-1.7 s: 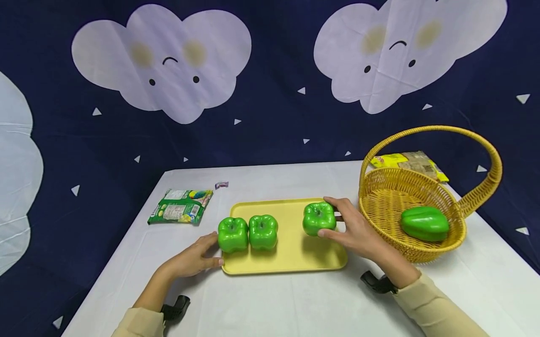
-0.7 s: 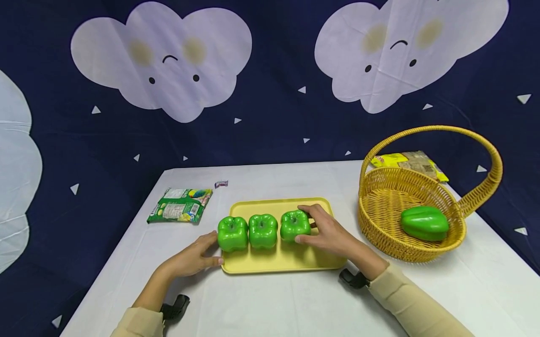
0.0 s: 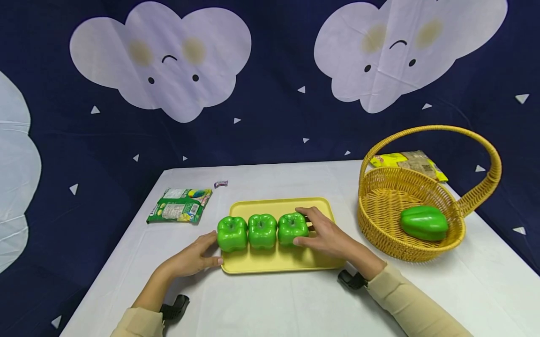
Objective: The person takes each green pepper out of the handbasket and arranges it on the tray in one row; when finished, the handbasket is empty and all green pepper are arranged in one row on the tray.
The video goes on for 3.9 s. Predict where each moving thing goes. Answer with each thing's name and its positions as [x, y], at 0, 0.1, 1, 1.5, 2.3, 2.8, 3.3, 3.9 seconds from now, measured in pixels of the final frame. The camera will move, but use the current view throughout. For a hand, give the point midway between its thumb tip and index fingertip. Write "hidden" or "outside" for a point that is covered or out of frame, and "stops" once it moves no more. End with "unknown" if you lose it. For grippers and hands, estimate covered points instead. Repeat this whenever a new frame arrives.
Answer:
right hand: [296, 225] [296, 225] [326, 209] [362, 202] [393, 205] [401, 208] [407, 210] [405, 214]

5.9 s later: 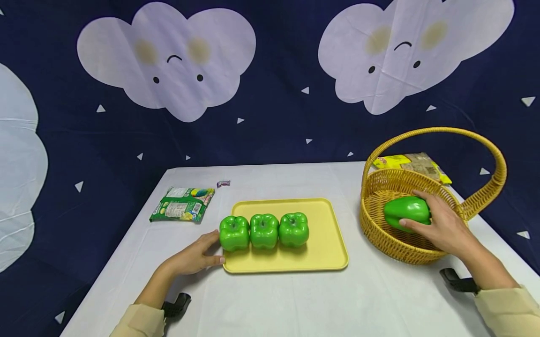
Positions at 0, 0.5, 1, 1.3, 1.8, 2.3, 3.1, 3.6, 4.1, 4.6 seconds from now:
elongated green bell pepper: [408, 213] [400, 215] [389, 213] [378, 212] [360, 211] [343, 218] [328, 225] [326, 228] stops
right hand: [410, 206] [401, 207] [390, 207] [381, 208] [361, 209] [341, 217] [324, 225] stops

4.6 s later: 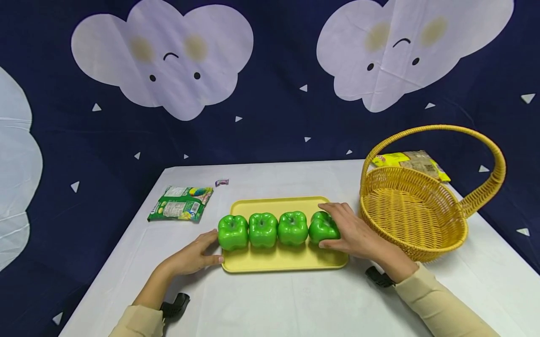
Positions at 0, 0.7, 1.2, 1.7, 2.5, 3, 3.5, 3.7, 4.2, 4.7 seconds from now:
elongated green bell pepper: [324, 228] [339, 233] [342, 234] [336, 230] [332, 225] [330, 224] [324, 226] stops
right hand: [321, 225] [327, 226] [333, 231] [332, 231] [326, 223] [325, 222] [315, 223] [316, 223] stops

